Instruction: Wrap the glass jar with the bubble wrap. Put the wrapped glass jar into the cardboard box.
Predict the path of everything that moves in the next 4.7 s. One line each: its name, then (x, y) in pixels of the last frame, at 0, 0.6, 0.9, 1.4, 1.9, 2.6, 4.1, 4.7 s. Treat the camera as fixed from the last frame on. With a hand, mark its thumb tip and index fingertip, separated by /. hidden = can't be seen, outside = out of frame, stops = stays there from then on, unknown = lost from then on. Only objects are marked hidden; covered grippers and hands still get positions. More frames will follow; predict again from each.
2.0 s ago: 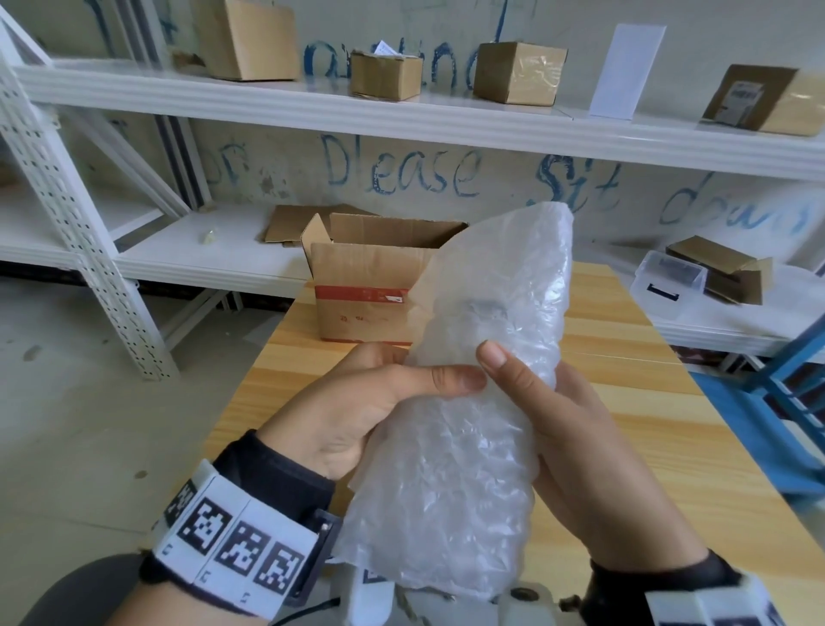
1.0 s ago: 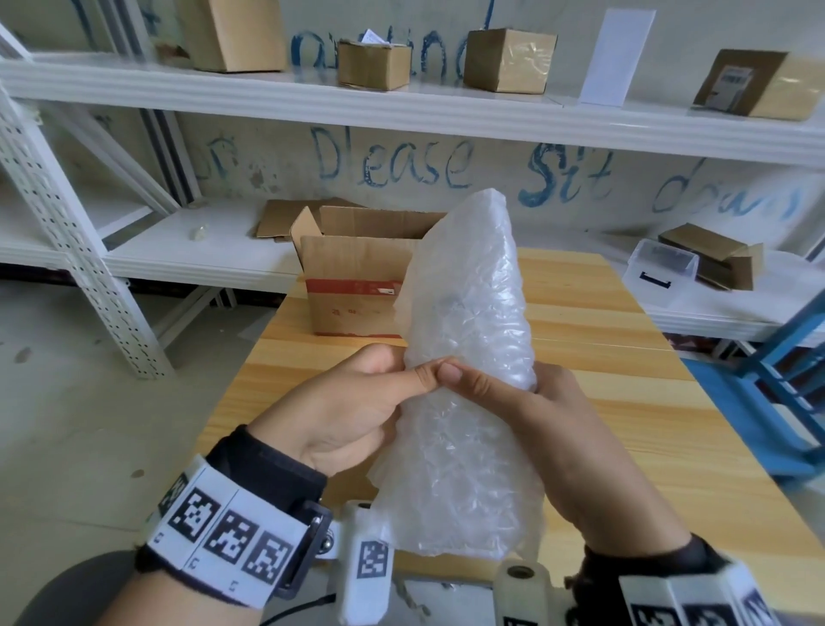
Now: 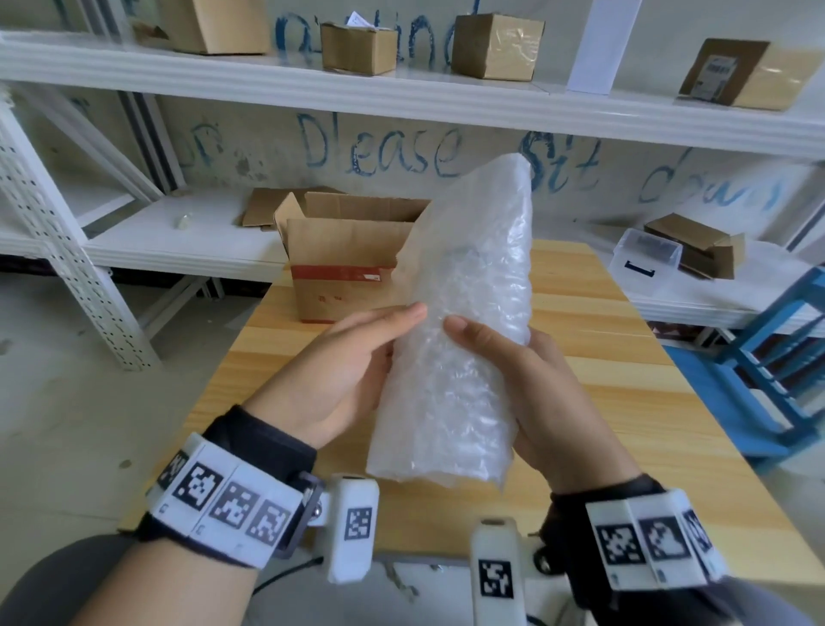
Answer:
glass jar in bubble wrap: (462, 323) (484, 305) (511, 305) (518, 303) (549, 293) (584, 172) (435, 282) (423, 292)
cardboard box with red tape: (358, 262) (358, 262) (358, 262) (358, 262) (398, 278) (408, 331) (422, 383) (419, 385)
left hand: (418, 313)/(443, 320) (376, 315)/(398, 303) (348, 257)/(371, 254) (344, 270)/(343, 204) (353, 279)/(367, 277) (372, 328)/(390, 321) (368, 346)/(366, 371) (380, 356)/(356, 325)
right hand: (453, 328)/(442, 322) (480, 308)/(469, 298) (508, 304)/(497, 295) (518, 300)/(505, 292) (561, 283)/(527, 266) (582, 204)/(559, 174) (454, 355)/(481, 304) (458, 354)/(481, 319)

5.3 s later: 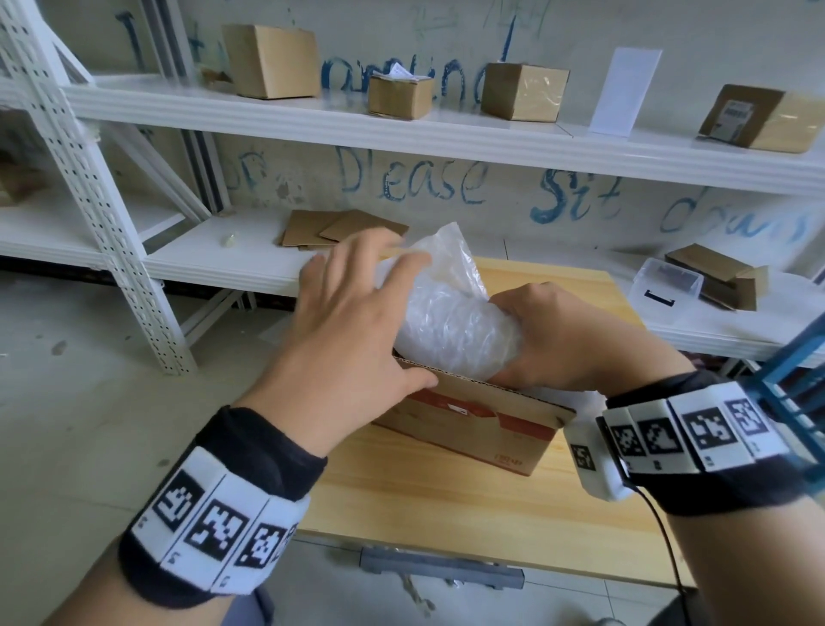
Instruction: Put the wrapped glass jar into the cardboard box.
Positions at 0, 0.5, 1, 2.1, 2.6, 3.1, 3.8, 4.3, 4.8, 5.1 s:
glass jar in bubble wrap: (462, 329) (464, 344) (465, 360) (487, 371) (475, 369) (463, 368) (462, 362) (453, 365) (450, 375) (452, 374)
left hand: (441, 385)/(425, 256) (468, 384)/(443, 307) (490, 417)/(439, 352) (503, 420)/(454, 377) (490, 415)/(431, 366) (483, 404)/(433, 364) (485, 410)/(440, 325) (407, 356)/(429, 348) (407, 350)/(422, 344) (398, 366)/(427, 357)
right hand: (481, 373)/(505, 351) (486, 380)/(492, 359) (479, 379)/(484, 375) (523, 346)/(542, 358) (525, 375)/(540, 392) (494, 394)/(499, 409) (493, 379)/(498, 393) (494, 392)/(496, 398) (474, 411)/(489, 411) (474, 409)/(497, 413)

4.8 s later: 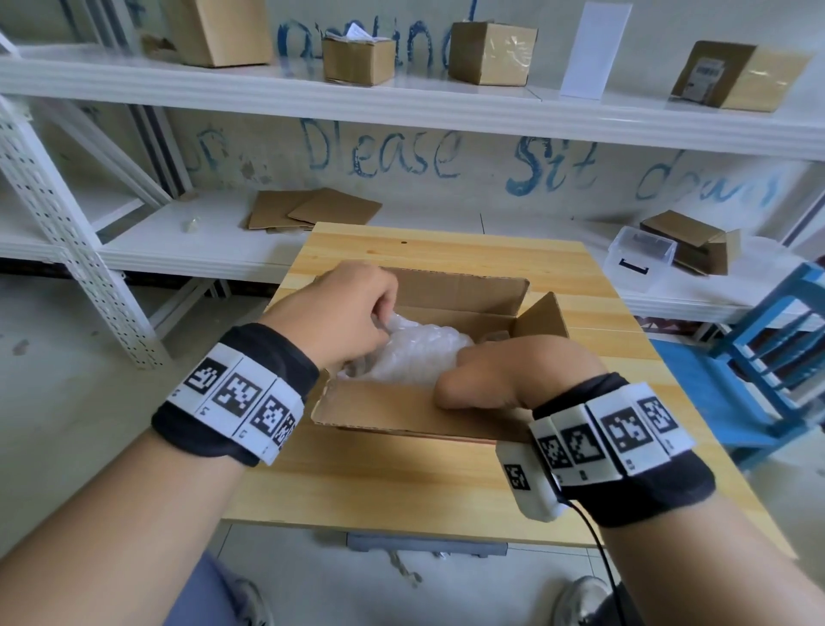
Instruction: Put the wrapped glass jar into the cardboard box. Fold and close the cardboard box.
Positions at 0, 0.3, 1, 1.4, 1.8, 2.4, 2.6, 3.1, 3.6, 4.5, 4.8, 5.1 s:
glass jar in bubble wrap: (415, 355) (418, 355) (425, 360) (429, 362) (423, 361) (425, 361) (426, 360) (426, 361) (427, 360) (433, 360) (427, 356) (427, 356)
left hand: (370, 332)/(384, 325) (362, 349)/(392, 338) (378, 368)/(394, 347) (381, 374)/(386, 360) (381, 377)/(386, 362) (381, 373)/(387, 358) (381, 370)/(389, 352) (381, 367)/(390, 349) (385, 363)/(391, 350) (379, 371)/(386, 355) (370, 372)/(424, 314) (360, 373)/(429, 266)
right hand: (439, 391)/(457, 390) (439, 389)/(463, 392) (478, 369)/(475, 367) (513, 346)/(511, 350) (474, 377)/(483, 385) (481, 370)/(478, 379) (467, 373)/(476, 378) (458, 374)/(475, 372) (469, 374)/(481, 379) (525, 328)/(504, 318) (535, 344)/(525, 331) (532, 344)/(501, 346)

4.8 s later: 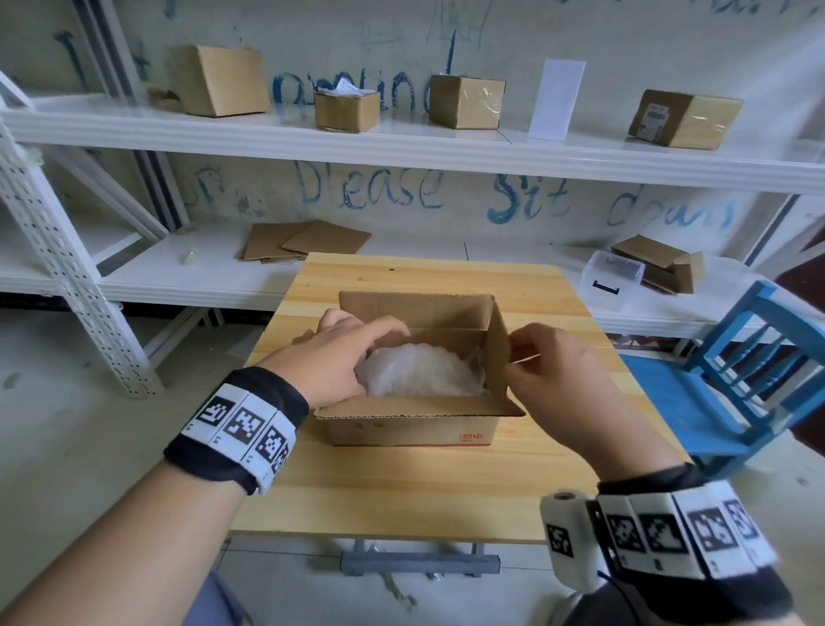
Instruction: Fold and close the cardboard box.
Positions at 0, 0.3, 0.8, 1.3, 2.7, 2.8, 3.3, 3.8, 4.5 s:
left hand: (360, 389)/(408, 335) (351, 390)/(412, 292) (362, 372)/(329, 275) (400, 393)/(395, 362) (357, 424)/(401, 364) (355, 427)/(406, 359) (349, 422)/(400, 387) (354, 421)/(390, 414) (386, 390)/(388, 356)
right hand: (505, 358)/(497, 347) (503, 358)/(477, 361) (463, 378)/(456, 374) (450, 401)/(441, 369) (448, 409)/(403, 365) (453, 411)/(401, 369) (458, 414)/(406, 387) (452, 414)/(433, 402) (453, 346)/(461, 330)

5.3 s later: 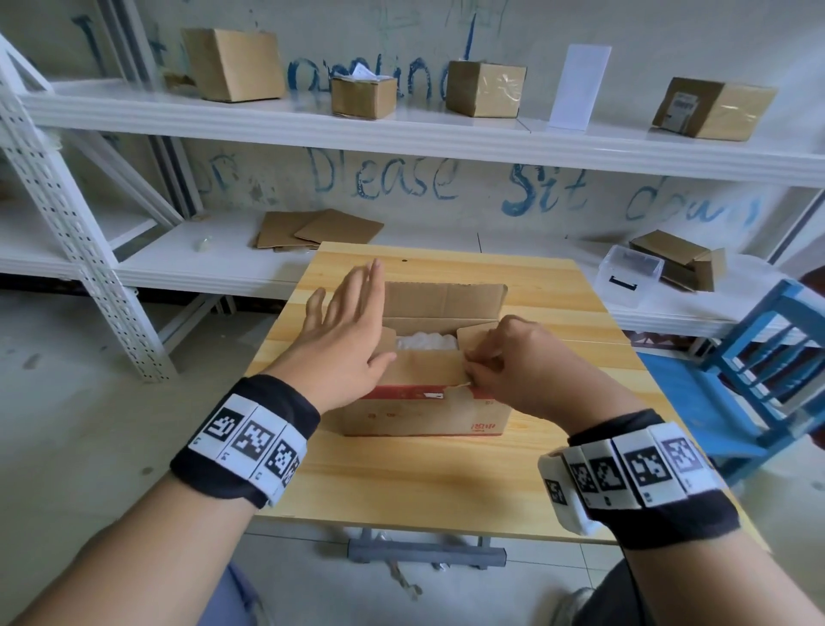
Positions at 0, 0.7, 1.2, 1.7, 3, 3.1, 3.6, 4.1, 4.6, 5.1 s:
cardboard box with red tape: (425, 382) (426, 387) (429, 388) (428, 387) (422, 370) (422, 370) (423, 349) stops
left hand: (394, 348)/(381, 263) (391, 351)/(414, 329) (406, 402)/(406, 346) (403, 418)/(399, 362) (415, 402)/(375, 378) (419, 398)/(371, 379) (418, 359)/(413, 311) (419, 347)/(404, 295) (408, 317)/(399, 287) (422, 316)/(403, 288)
right hand: (473, 362)/(476, 378) (464, 370)/(476, 374) (460, 394)/(472, 373) (463, 399)/(466, 368) (439, 395)/(451, 363) (440, 393)/(453, 364) (446, 357)/(455, 337) (436, 322)/(444, 291) stops

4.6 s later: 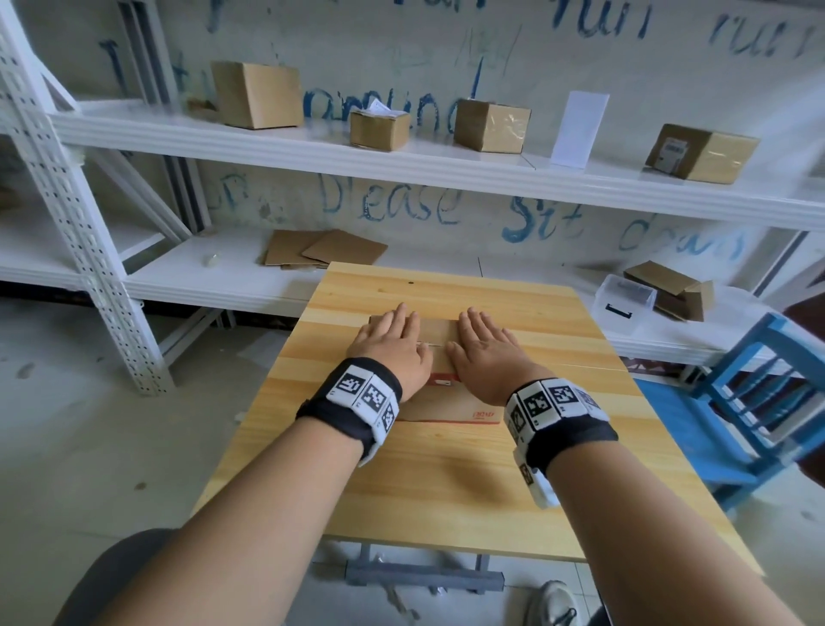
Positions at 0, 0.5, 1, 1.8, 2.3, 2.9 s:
left hand: (422, 340)/(413, 310) (436, 339)/(417, 312) (386, 341)/(394, 333) (386, 328)/(369, 321) (362, 324)/(379, 326) (358, 307)/(356, 303)
right hand: (451, 341)/(464, 313) (447, 341)/(460, 312) (491, 345)/(479, 357) (508, 341)/(494, 333) (536, 325)/(508, 339) (527, 323)/(515, 314)

